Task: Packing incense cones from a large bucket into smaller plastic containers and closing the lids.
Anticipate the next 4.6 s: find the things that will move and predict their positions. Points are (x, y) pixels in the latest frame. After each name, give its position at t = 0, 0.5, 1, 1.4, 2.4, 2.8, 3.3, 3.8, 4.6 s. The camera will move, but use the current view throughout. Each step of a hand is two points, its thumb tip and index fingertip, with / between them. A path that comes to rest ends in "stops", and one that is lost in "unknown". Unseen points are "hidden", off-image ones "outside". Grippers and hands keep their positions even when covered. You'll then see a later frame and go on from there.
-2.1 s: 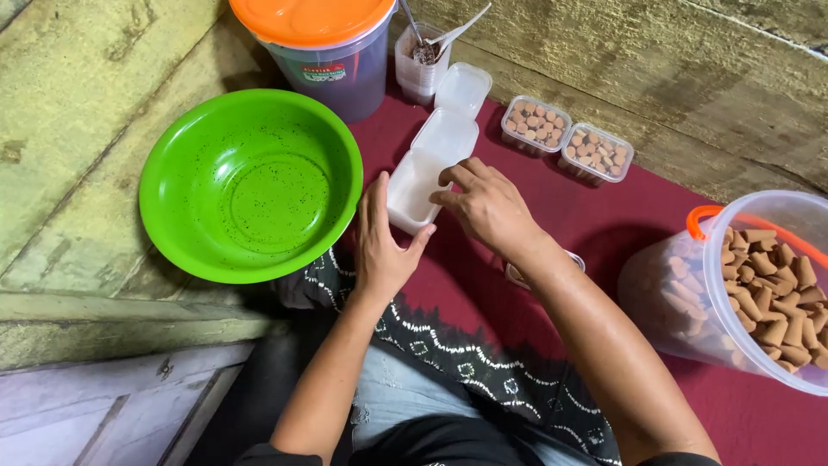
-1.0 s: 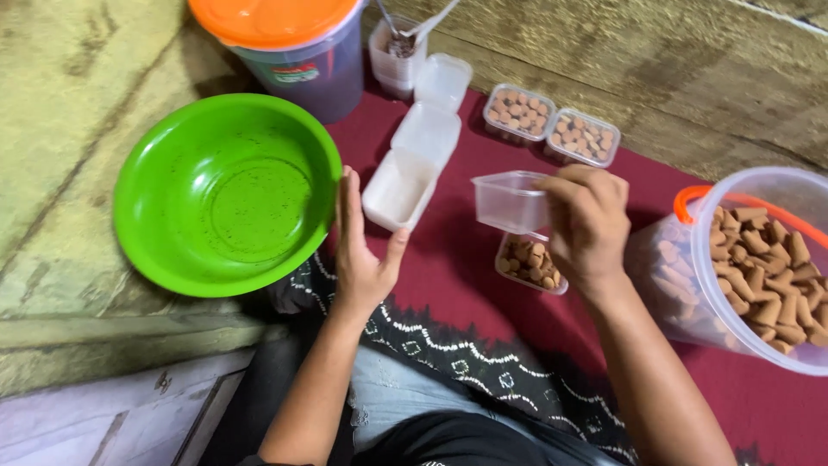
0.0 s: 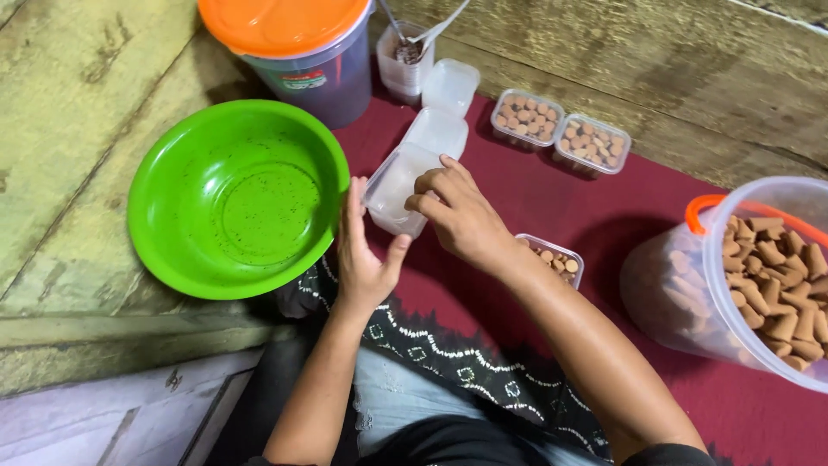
clear plastic lid: (436, 133) (436, 133) (436, 133) (438, 137) (492, 98) (555, 232) (551, 221) (573, 245) (564, 257)
left hand: (406, 233)/(354, 179) (415, 230)/(370, 185) (408, 174)/(403, 131) (408, 132)/(404, 140) (413, 80)/(417, 82) (501, 205)/(510, 191) (518, 211)/(533, 171) (539, 250)/(556, 205) (531, 236)/(550, 218)
right hand: (428, 196)/(412, 203) (427, 219)/(412, 211) (472, 138)/(474, 119) (467, 132)/(473, 123) (533, 98)/(542, 78) (599, 243)/(605, 241) (611, 274)/(609, 242) (609, 267)/(629, 231) (603, 267)/(617, 234)

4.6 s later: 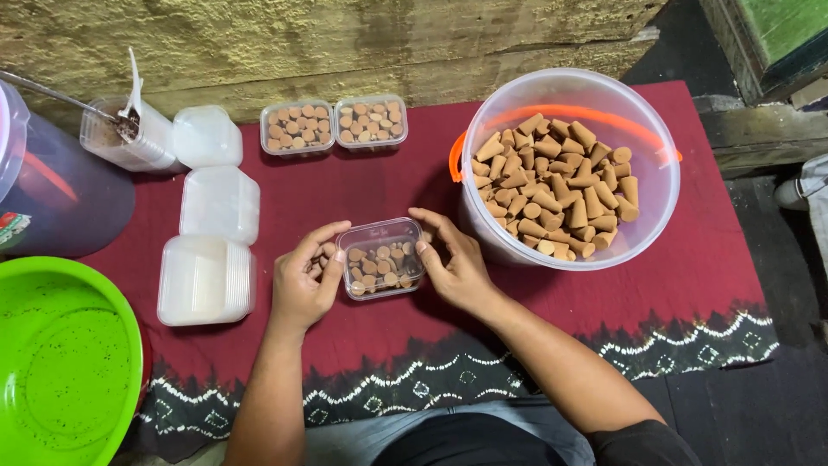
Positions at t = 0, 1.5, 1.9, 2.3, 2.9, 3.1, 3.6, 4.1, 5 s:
clear plastic lid: (382, 255) (372, 267) (367, 268) (367, 267) (361, 261) (361, 261) (366, 268) (367, 266) (369, 253)
small clear container of incense cones: (383, 265) (383, 265) (383, 265) (383, 265) (383, 265) (383, 265) (383, 265) (386, 268) (388, 249)
left hand: (339, 255)/(347, 227) (344, 265)/(353, 243) (347, 265)/(370, 242) (370, 286)/(372, 238) (368, 284)/(372, 238) (371, 285)/(374, 237) (371, 289)/(373, 237) (379, 299)/(372, 235) (351, 294)/(338, 204)
right hand: (421, 244)/(412, 209) (414, 250)/(409, 230) (417, 259)/(386, 233) (399, 277)/(385, 235) (381, 279)/(383, 234) (380, 281)/(383, 235) (387, 283)/(386, 232) (398, 291)/(382, 234) (417, 229)/(398, 202)

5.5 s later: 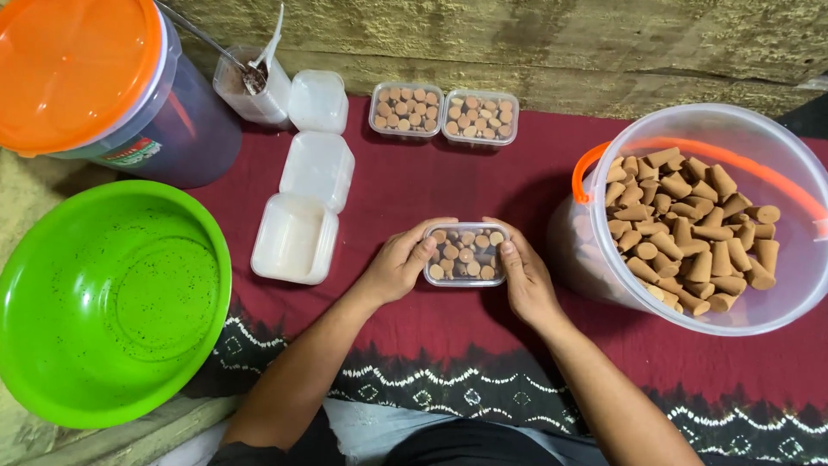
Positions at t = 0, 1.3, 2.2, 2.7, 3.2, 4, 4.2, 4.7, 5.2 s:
clear plastic lid: (466, 254) (457, 262) (456, 264) (466, 270) (454, 300) (464, 280) (465, 269) (464, 245) (466, 233)
small clear container of incense cones: (466, 256) (457, 264) (456, 267) (466, 273) (455, 303) (465, 284) (466, 272) (464, 249) (466, 237)
left hand: (432, 240)/(456, 221) (451, 290)/(461, 230) (452, 302)/(457, 230) (457, 301)/(464, 233) (462, 262)/(463, 263) (438, 247)/(450, 244) (436, 242)/(458, 234) (440, 241)/(447, 207) (468, 277)/(442, 198)
right hand: (506, 240)/(483, 218) (467, 282)/(470, 226) (462, 297)/(466, 232) (508, 248)/(483, 225) (476, 260)/(467, 262) (488, 256)/(463, 239) (495, 255)/(477, 230) (484, 269)/(478, 224) (480, 276)/(489, 226)

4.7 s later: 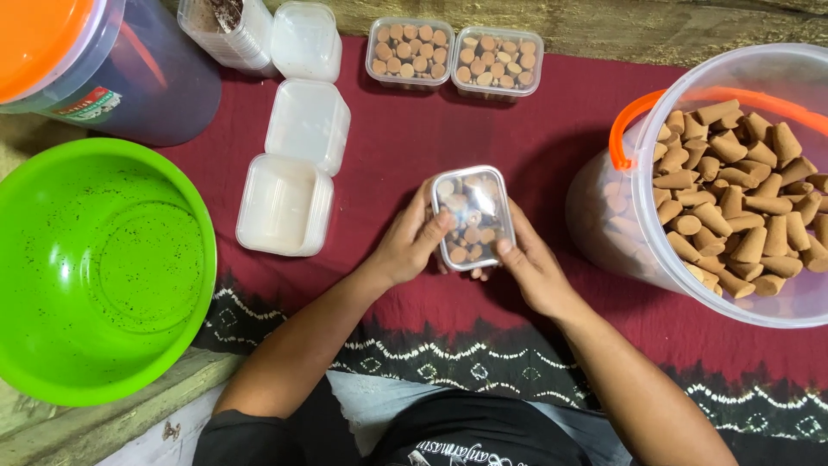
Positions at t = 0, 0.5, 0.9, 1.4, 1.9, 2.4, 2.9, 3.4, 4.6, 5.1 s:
clear plastic lid: (472, 216) (474, 202) (470, 189) (474, 174) (465, 166) (468, 200) (461, 176) (464, 183) (474, 172) (475, 173)
small clear container of incense cones: (472, 220) (474, 206) (470, 192) (473, 177) (465, 169) (468, 203) (460, 179) (464, 186) (474, 175) (475, 176)
left hand: (445, 212)/(454, 172) (476, 252)/(448, 161) (414, 156)/(431, 150) (436, 144)/(470, 148) (419, 136)/(451, 142) (453, 173)/(478, 146) (421, 142)/(434, 143) (423, 142)/(434, 126) (472, 191)/(459, 144) (465, 193)/(458, 153)
right hand: (495, 244)/(489, 192) (489, 250)/(500, 193) (520, 190)/(501, 147) (521, 164)/(499, 141) (502, 170)/(506, 124) (511, 169)/(486, 149) (497, 172)/(478, 139) (506, 167)/(475, 149) (469, 186)/(502, 128) (467, 195)/(496, 127)

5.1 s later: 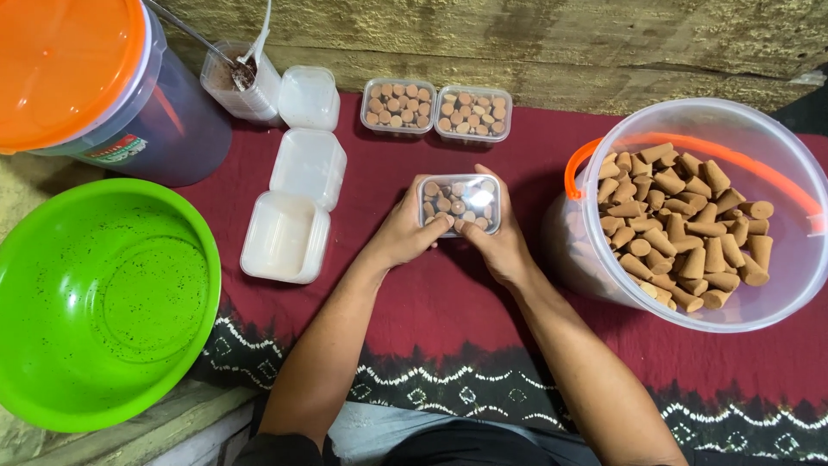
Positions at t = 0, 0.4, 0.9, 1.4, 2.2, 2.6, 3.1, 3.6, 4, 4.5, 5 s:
left hand: (450, 221)/(444, 187) (449, 221)/(442, 187) (450, 222)/(444, 185) (448, 220)/(441, 186) (458, 220)/(449, 176) (459, 221)/(450, 174) (450, 211)/(447, 177) (450, 212)/(447, 179) (452, 212)/(446, 181) (421, 176)/(443, 192) (435, 202)/(445, 194)
right hand: (452, 224)/(476, 165) (446, 224)/(469, 171) (448, 224)/(470, 172) (468, 214)/(473, 167) (461, 217)/(473, 165) (454, 218)/(472, 165) (454, 219)/(476, 163) (454, 221)/(477, 166) (452, 221)/(474, 168) (485, 191)/(461, 183) (482, 200)/(473, 170)

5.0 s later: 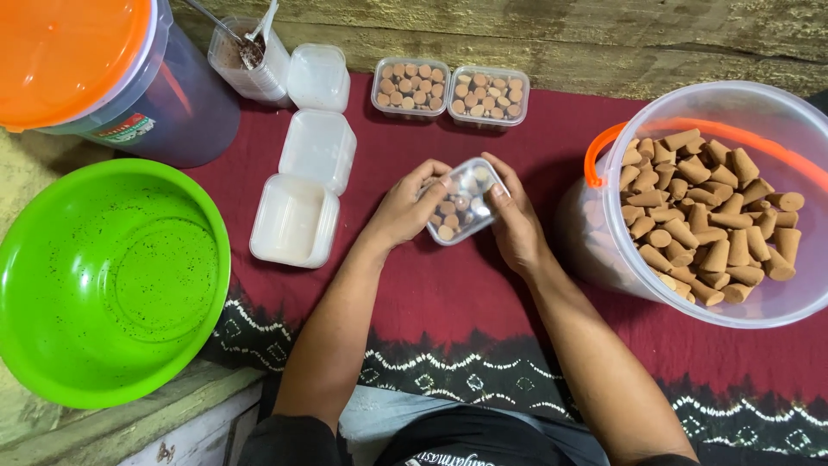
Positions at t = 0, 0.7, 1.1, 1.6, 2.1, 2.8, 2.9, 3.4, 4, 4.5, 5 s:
clear plastic lid: (462, 201) (467, 202) (468, 201) (468, 201) (463, 207) (462, 202) (472, 186) (456, 171) (443, 176) (436, 134) (406, 81)
small clear container of incense cones: (462, 203) (467, 205) (468, 204) (468, 203) (463, 210) (462, 204) (472, 189) (456, 173) (443, 178) (437, 137) (407, 86)
left hand: (448, 187)/(457, 180) (445, 196)/(468, 164) (448, 196)/(470, 165) (448, 197)/(472, 169) (448, 179)/(467, 170) (444, 167)/(454, 172) (451, 171)/(455, 148) (432, 215)/(441, 135) (420, 210)/(407, 146) (416, 172)/(397, 125) (400, 142)/(365, 97)
right hand: (495, 187)/(486, 155) (471, 191)/(476, 159) (474, 190)/(477, 160) (474, 190)/(478, 163) (504, 179)/(474, 170) (478, 186)/(476, 173) (482, 180)/(489, 168) (471, 198)/(500, 170) (454, 209)/(484, 148) (440, 175)/(476, 103) (421, 122)/(448, 53)

